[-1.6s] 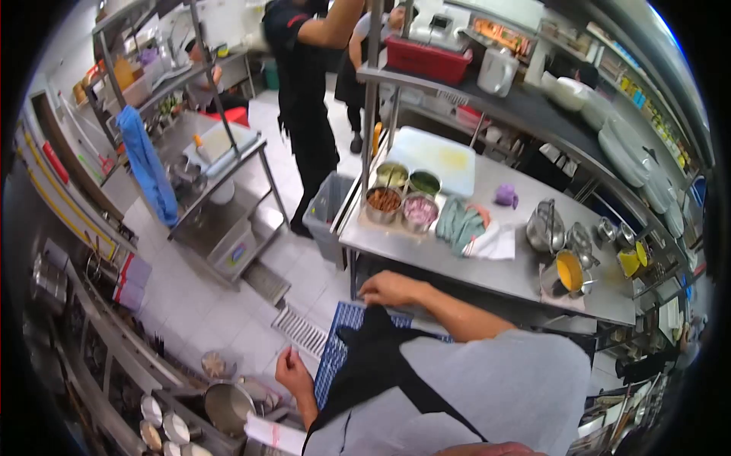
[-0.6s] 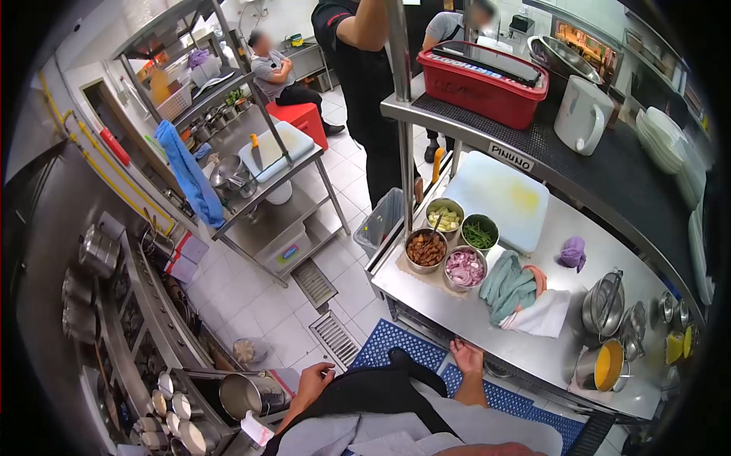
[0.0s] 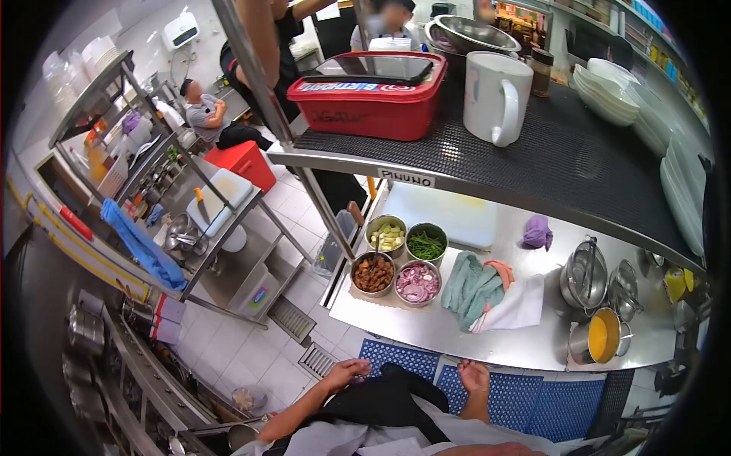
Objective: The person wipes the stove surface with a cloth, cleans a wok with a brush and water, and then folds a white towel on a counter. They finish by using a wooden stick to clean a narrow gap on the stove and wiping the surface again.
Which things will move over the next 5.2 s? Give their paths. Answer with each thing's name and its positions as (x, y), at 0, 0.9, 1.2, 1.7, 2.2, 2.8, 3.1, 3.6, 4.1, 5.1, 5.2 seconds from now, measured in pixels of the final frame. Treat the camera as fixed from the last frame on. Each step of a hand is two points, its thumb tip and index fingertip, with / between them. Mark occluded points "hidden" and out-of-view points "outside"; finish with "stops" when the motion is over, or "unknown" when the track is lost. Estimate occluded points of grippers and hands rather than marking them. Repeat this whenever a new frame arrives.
long thin wooden stick: hidden hidden hidden hidden hidden hidden hidden hidden (466, 379) outside outside
left hand: (363, 367)/(367, 363) (398, 345)/(399, 336) (401, 345)/(401, 337) (401, 345)/(402, 335) (398, 346)/(404, 339) (398, 346)/(403, 339) (399, 346)/(404, 338) (404, 346)/(406, 337) (444, 382)/(443, 358) outside outside
right hand: (474, 363)/(475, 358) (489, 367)/(488, 358) (486, 363)/(486, 355) (481, 362)/(481, 355) (484, 341)/(475, 340) (480, 338)/(473, 338) (480, 337)/(474, 338) (487, 348)/(483, 349) (516, 399)/(516, 402) outside outside

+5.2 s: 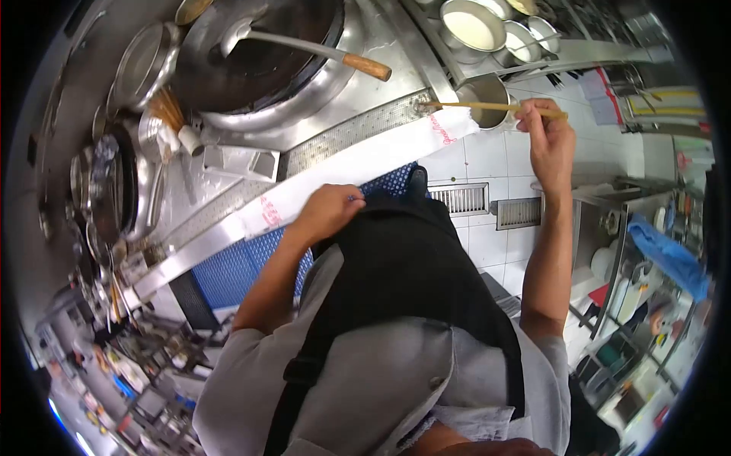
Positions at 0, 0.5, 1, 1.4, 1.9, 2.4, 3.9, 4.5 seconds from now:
long thin wooden stick: (495, 107) (497, 61) (482, 61) (475, 56) (476, 62) (479, 66) (466, 57) (465, 47)
left hand: (361, 205)/(358, 199) (336, 262)/(335, 263) (324, 260)/(327, 263) (312, 239)/(315, 242) (318, 251)/(320, 251) (319, 242)/(321, 242) stops
right hand: (526, 107)/(521, 109) (512, 44)/(510, 46) (503, 36)/(502, 39) (494, 32)/(493, 36) (499, 38)/(500, 43) (502, 46)/(500, 51) (481, 34)/(480, 37) (480, 25)/(479, 28)

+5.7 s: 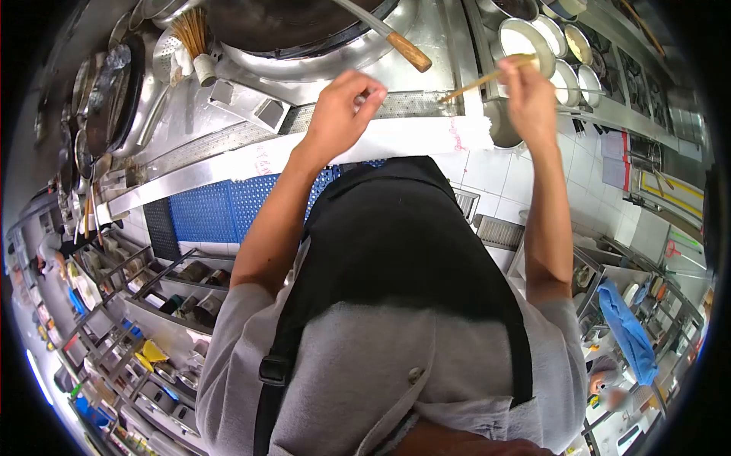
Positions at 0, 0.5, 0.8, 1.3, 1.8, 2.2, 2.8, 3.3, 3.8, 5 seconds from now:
long thin wooden stick: (489, 79) (515, 84) (516, 90) (515, 94) (516, 94) (520, 95) (510, 98) (496, 91) (524, 88) (520, 89)
left hand: (383, 95)/(381, 92) (396, 94)/(400, 89) (392, 103)/(395, 99) (394, 108)/(395, 104) (396, 111)/(397, 106) (399, 114)/(401, 109) (404, 248)/(439, 226) (407, 255)/(442, 225) (413, 225)/(434, 189) (398, 203)/(409, 172)
right hand: (503, 63)/(504, 65) (542, 69)/(538, 71) (544, 76)/(540, 79) (543, 83)/(540, 86) (545, 82)/(540, 85) (547, 84)/(542, 86) (528, 89)/(525, 90) (512, 77)/(511, 77) (554, 77)/(550, 76) (549, 76)/(544, 77)

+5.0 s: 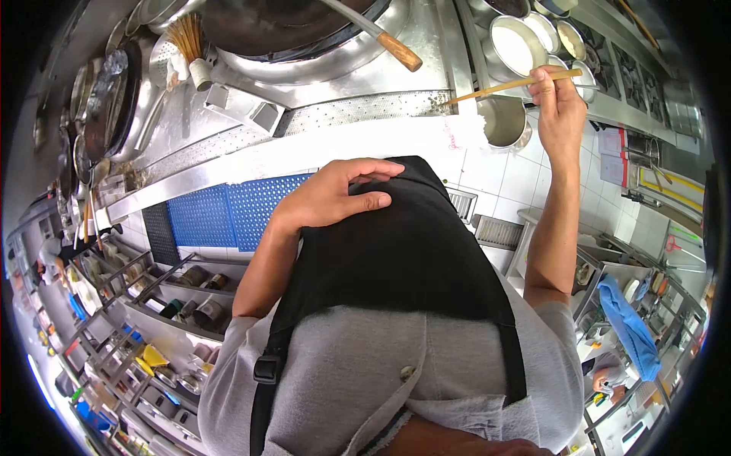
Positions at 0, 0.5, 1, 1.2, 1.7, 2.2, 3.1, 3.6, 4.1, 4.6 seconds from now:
long thin wooden stick: (511, 84) (502, 86) (507, 83) (506, 85) (486, 82) (499, 67) (461, 97) (343, 120) (169, 207) (223, 251)
left hand: (389, 201)/(400, 170) (392, 200)/(402, 169) (392, 199)/(401, 170) (389, 198)/(398, 169) (349, 181)/(355, 175) (318, 208)/(312, 214) (317, 236)/(312, 229) (327, 276)/(324, 277) (301, 276)/(310, 279) (330, 311)/(333, 307)
right hand: (539, 70)/(534, 72) (520, 73)/(517, 76) (531, 70)/(528, 72) (526, 72)/(523, 75) (508, 68)/(507, 69) (530, 52)/(525, 49) (499, 89)/(487, 81) (390, 117)/(380, 107) (175, 203)/(171, 190) (218, 249)/(220, 246)

